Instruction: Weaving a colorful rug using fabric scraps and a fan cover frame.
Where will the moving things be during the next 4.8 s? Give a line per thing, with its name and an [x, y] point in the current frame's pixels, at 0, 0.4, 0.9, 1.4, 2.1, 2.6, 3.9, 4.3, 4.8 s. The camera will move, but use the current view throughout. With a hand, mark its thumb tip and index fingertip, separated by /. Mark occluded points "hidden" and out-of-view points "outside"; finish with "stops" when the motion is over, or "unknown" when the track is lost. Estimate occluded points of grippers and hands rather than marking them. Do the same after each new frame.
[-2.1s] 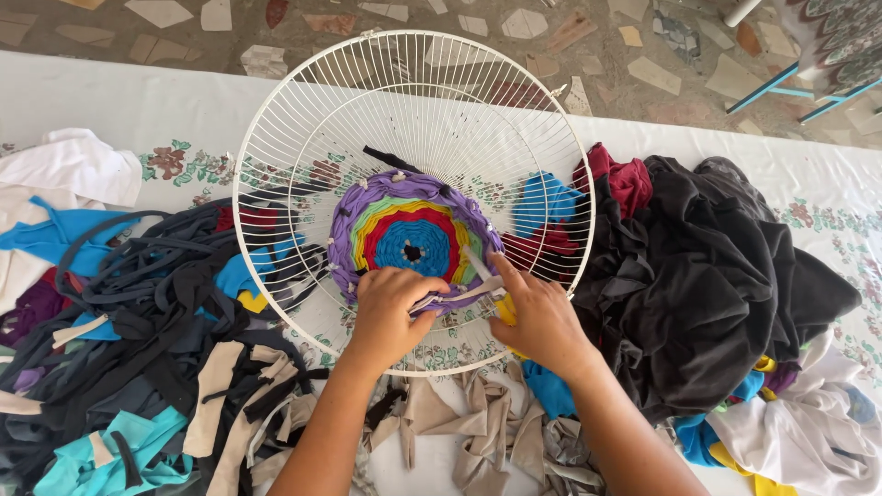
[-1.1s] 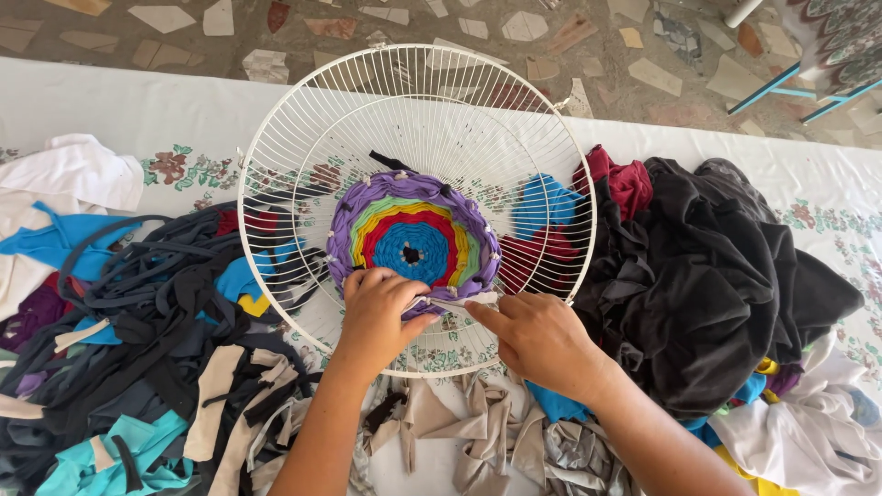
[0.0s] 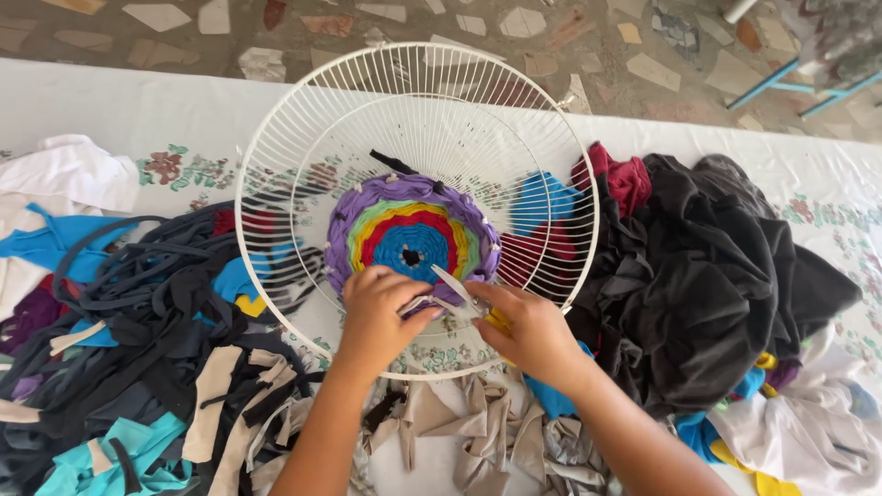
yellow-handled scissors: [477, 307] [455, 299] [458, 272] [466, 291] [452, 306] [444, 311] [469, 313] [453, 315] [453, 308]
thin beige fabric strip: [441, 304] [426, 310] [429, 295] [429, 295] [431, 303] [428, 305] [424, 295] stops
left hand: [438, 314]/[427, 290] [424, 317]/[422, 294] [421, 299]/[413, 283] [416, 296]/[409, 278] [414, 296]/[411, 280] [415, 301]/[411, 285] [420, 295]/[414, 283] stops
right hand: [478, 325]/[472, 281] [448, 315]/[455, 291] [445, 286]/[457, 269] [469, 301]/[459, 278] [481, 335]/[460, 302] [485, 350]/[457, 304] [456, 338]/[460, 289] [465, 352]/[458, 310] [477, 350]/[461, 309]

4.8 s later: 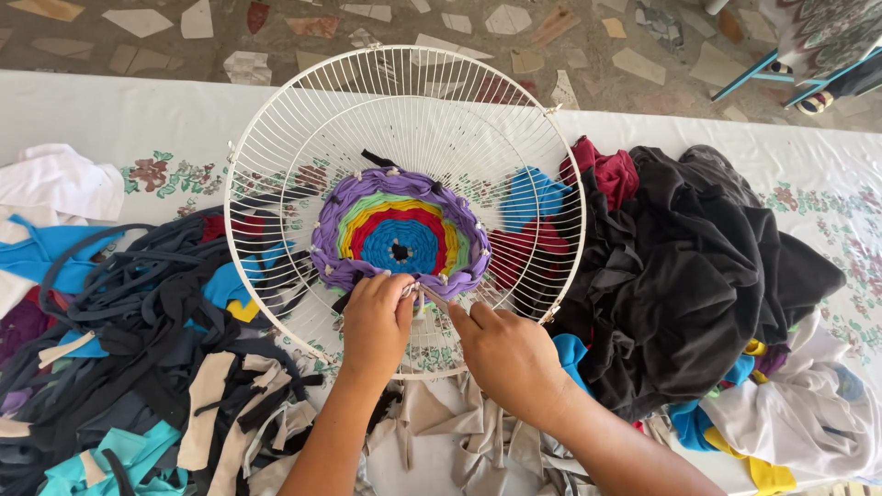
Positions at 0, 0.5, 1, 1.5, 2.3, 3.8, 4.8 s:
yellow-handled scissors: [445, 304] [442, 302] [432, 302] [436, 301] [475, 318] [510, 282] [510, 282]
thin beige fabric strip: [418, 296] [418, 298] [413, 299] [417, 301] [424, 291] [369, 275] [423, 294]
left hand: [412, 293]/[408, 280] [413, 295]/[409, 280] [405, 295]/[399, 277] [410, 297]/[407, 280] [418, 300]/[416, 284] [370, 285]/[378, 293] [414, 300]/[415, 281]
right hand: [471, 346]/[453, 305] [481, 348]/[455, 300] [464, 342]/[442, 295] [471, 344]/[447, 298] [467, 302]/[446, 287] [414, 297]/[402, 291] [435, 293]/[429, 280]

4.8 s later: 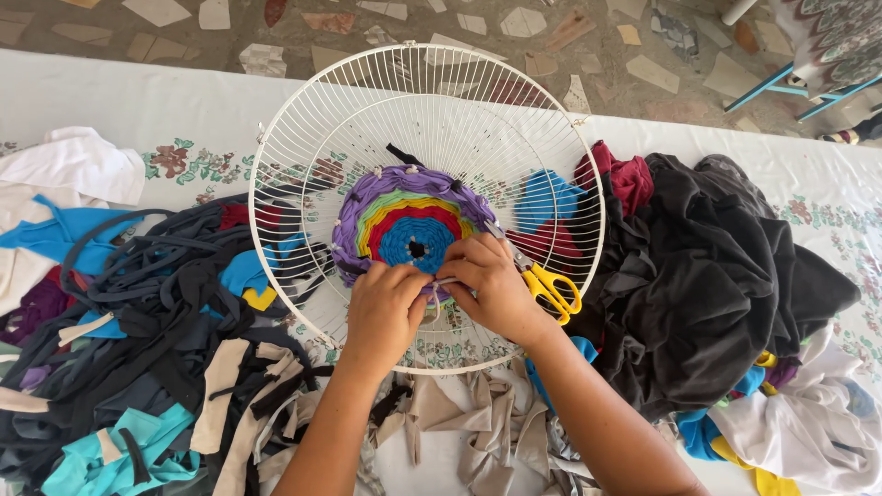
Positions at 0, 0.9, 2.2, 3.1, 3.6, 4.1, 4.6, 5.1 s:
thin beige fabric strip: [436, 292] [447, 288] [440, 295] [430, 306] [431, 309] [431, 313] [433, 317] [435, 321]
left hand: [426, 298]/[428, 279] [429, 302]/[434, 290] [430, 303]/[430, 289] [430, 299]/[428, 290] [459, 274]/[452, 272] [432, 305]/[431, 286] [423, 308]/[427, 298] [425, 300]/[424, 300]
right hand: [448, 292]/[443, 279] [461, 281]/[461, 274] [446, 303]/[443, 293] [440, 309]/[439, 289] [444, 310]/[445, 284] [446, 311]/[441, 298] stops

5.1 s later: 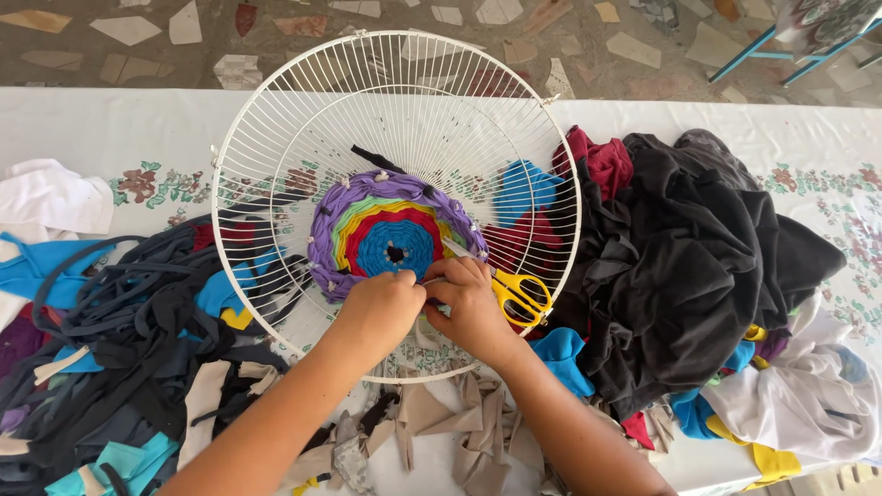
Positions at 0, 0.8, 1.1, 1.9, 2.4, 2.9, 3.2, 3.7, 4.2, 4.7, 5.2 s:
thin beige fabric strip: [420, 327] [420, 326] [417, 323] [420, 321] [415, 319] [407, 310] [402, 294] [388, 291] [395, 290] [417, 315] [417, 319]
left hand: [410, 305]/[408, 306] [413, 303]/[409, 298] [403, 303]/[404, 297] [413, 306]/[414, 290] [411, 311]/[411, 293] [407, 306]/[407, 291] [401, 301]/[396, 296] [373, 258]/[387, 286] [356, 244]/[380, 275] [388, 324]/[404, 286] [399, 312]/[395, 305]
right hand: [431, 311]/[424, 298] [430, 315]/[427, 301] [431, 309]/[428, 297] [427, 304]/[429, 300] [427, 306]/[428, 301] [425, 305]/[428, 298] [420, 305]/[422, 298] [418, 301]/[408, 291] [451, 281]/[445, 298] [442, 320]/[435, 314] [435, 322]/[433, 309]

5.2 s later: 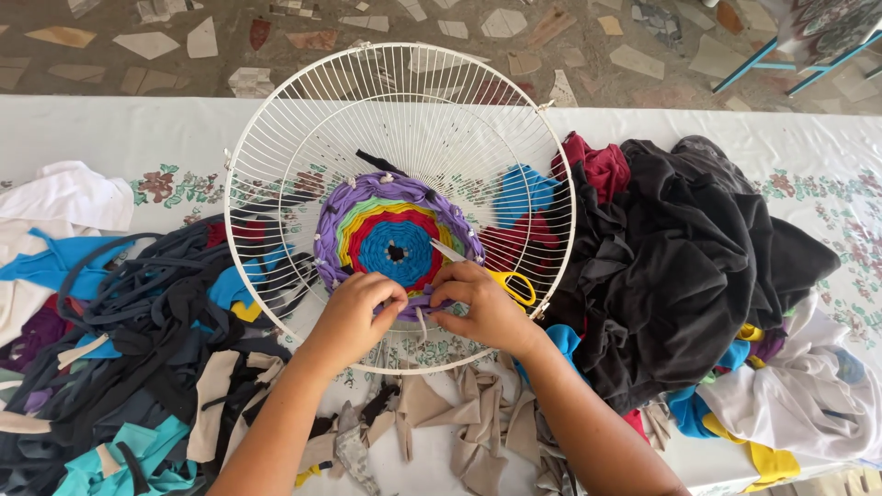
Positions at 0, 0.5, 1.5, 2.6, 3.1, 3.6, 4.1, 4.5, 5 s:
thin beige fabric strip: [420, 316] [417, 313] [414, 319] [434, 256] [457, 277] [438, 284] [449, 279] [469, 276] [459, 282]
left hand: [403, 309]/[399, 302] [407, 305]/[406, 295] [407, 310]/[406, 301] [437, 317]/[443, 313] [443, 317]/[438, 311] [425, 305]/[418, 294] [442, 276]/[441, 268] [454, 302]/[460, 270] [452, 291]/[452, 280]
right hand: [438, 319]/[435, 305] [432, 296]/[418, 286] [423, 302]/[413, 299] [436, 250]/[441, 266] [463, 275]/[462, 272] [445, 272]/[435, 280] [445, 302]/[436, 295] [473, 288]/[468, 292] [458, 291]/[458, 293]

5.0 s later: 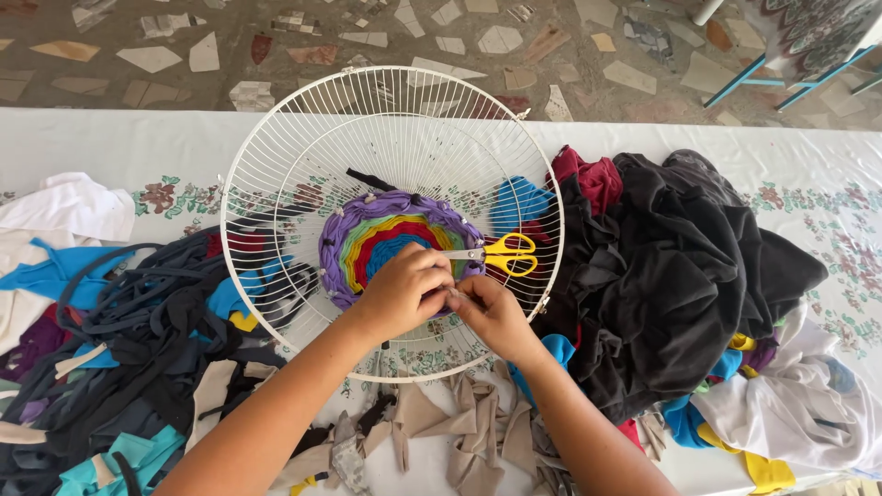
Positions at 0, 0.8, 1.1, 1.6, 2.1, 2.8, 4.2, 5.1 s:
thin beige fabric strip: [453, 289] [451, 298] [446, 296] [441, 278] [439, 295] [426, 297] [405, 293] [413, 301]
left hand: [446, 297]/[447, 287] [448, 315]/[447, 300] [452, 313]/[440, 300] [422, 265]/[425, 258] [431, 266]/[431, 276] [419, 292]/[427, 282] [409, 311]/[402, 306] [406, 309]/[408, 306]
right hand: [453, 298]/[453, 300] [459, 312]/[450, 309] [459, 299]/[455, 290] [462, 310]/[460, 295] [463, 321]/[453, 311] [437, 335]/[436, 322] [404, 294]/[413, 296] [424, 318]/[431, 309]

